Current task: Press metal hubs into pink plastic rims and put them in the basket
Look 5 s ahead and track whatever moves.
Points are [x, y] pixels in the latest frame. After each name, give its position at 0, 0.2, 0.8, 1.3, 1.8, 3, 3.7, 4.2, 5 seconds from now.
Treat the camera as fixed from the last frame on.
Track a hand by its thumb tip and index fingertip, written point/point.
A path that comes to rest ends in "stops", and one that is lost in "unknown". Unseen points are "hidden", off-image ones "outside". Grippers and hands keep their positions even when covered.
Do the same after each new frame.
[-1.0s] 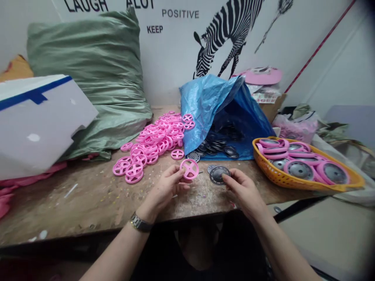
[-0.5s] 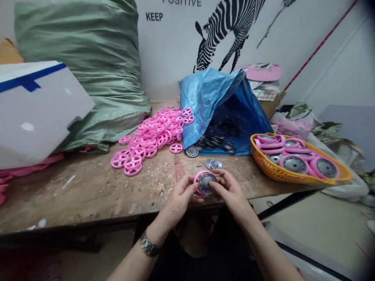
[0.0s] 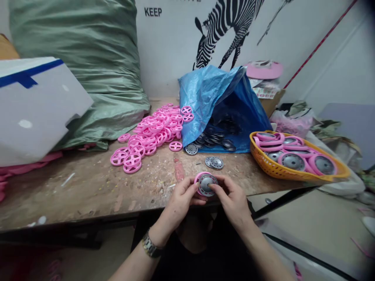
pink plastic spoked rim: [204, 185] [205, 187] [210, 191] [212, 193] [211, 188] [293, 138] stops
round gray metal hub: [207, 185] [207, 187] [210, 193] [213, 195] [211, 189] [291, 136] stops
pink plastic spoked rim: [175, 145] [175, 145] [175, 145] [175, 145] [175, 145] [175, 145] [175, 145] [177, 146] [196, 177]
left hand: [201, 183]/[204, 183] [204, 184]/[205, 185] [205, 189]/[210, 188] [210, 192]/[213, 191] [212, 197]/[210, 182] [199, 183]/[200, 179] [181, 150]/[177, 145] [180, 148]/[175, 144] [202, 184]/[197, 165]
right hand: [211, 184]/[209, 178] [213, 186]/[214, 183] [212, 189]/[209, 183] [214, 189]/[214, 190] [214, 193]/[212, 186] [298, 134]/[297, 138] [248, 156]/[241, 153] [210, 162]/[214, 156] [220, 169]/[215, 167]

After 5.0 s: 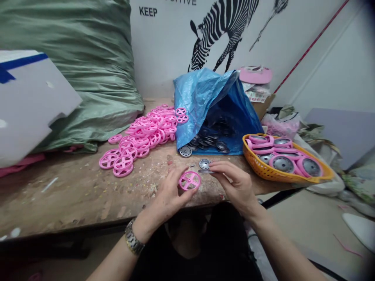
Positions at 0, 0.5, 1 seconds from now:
round gray metal hub: [210, 171] [201, 184] [194, 190]
left hand: [195, 189]/[190, 168] [189, 180]/[198, 180] [196, 186]/[201, 183]
right hand: [214, 172]/[208, 171] [214, 189]/[203, 187] [205, 198]/[196, 181]

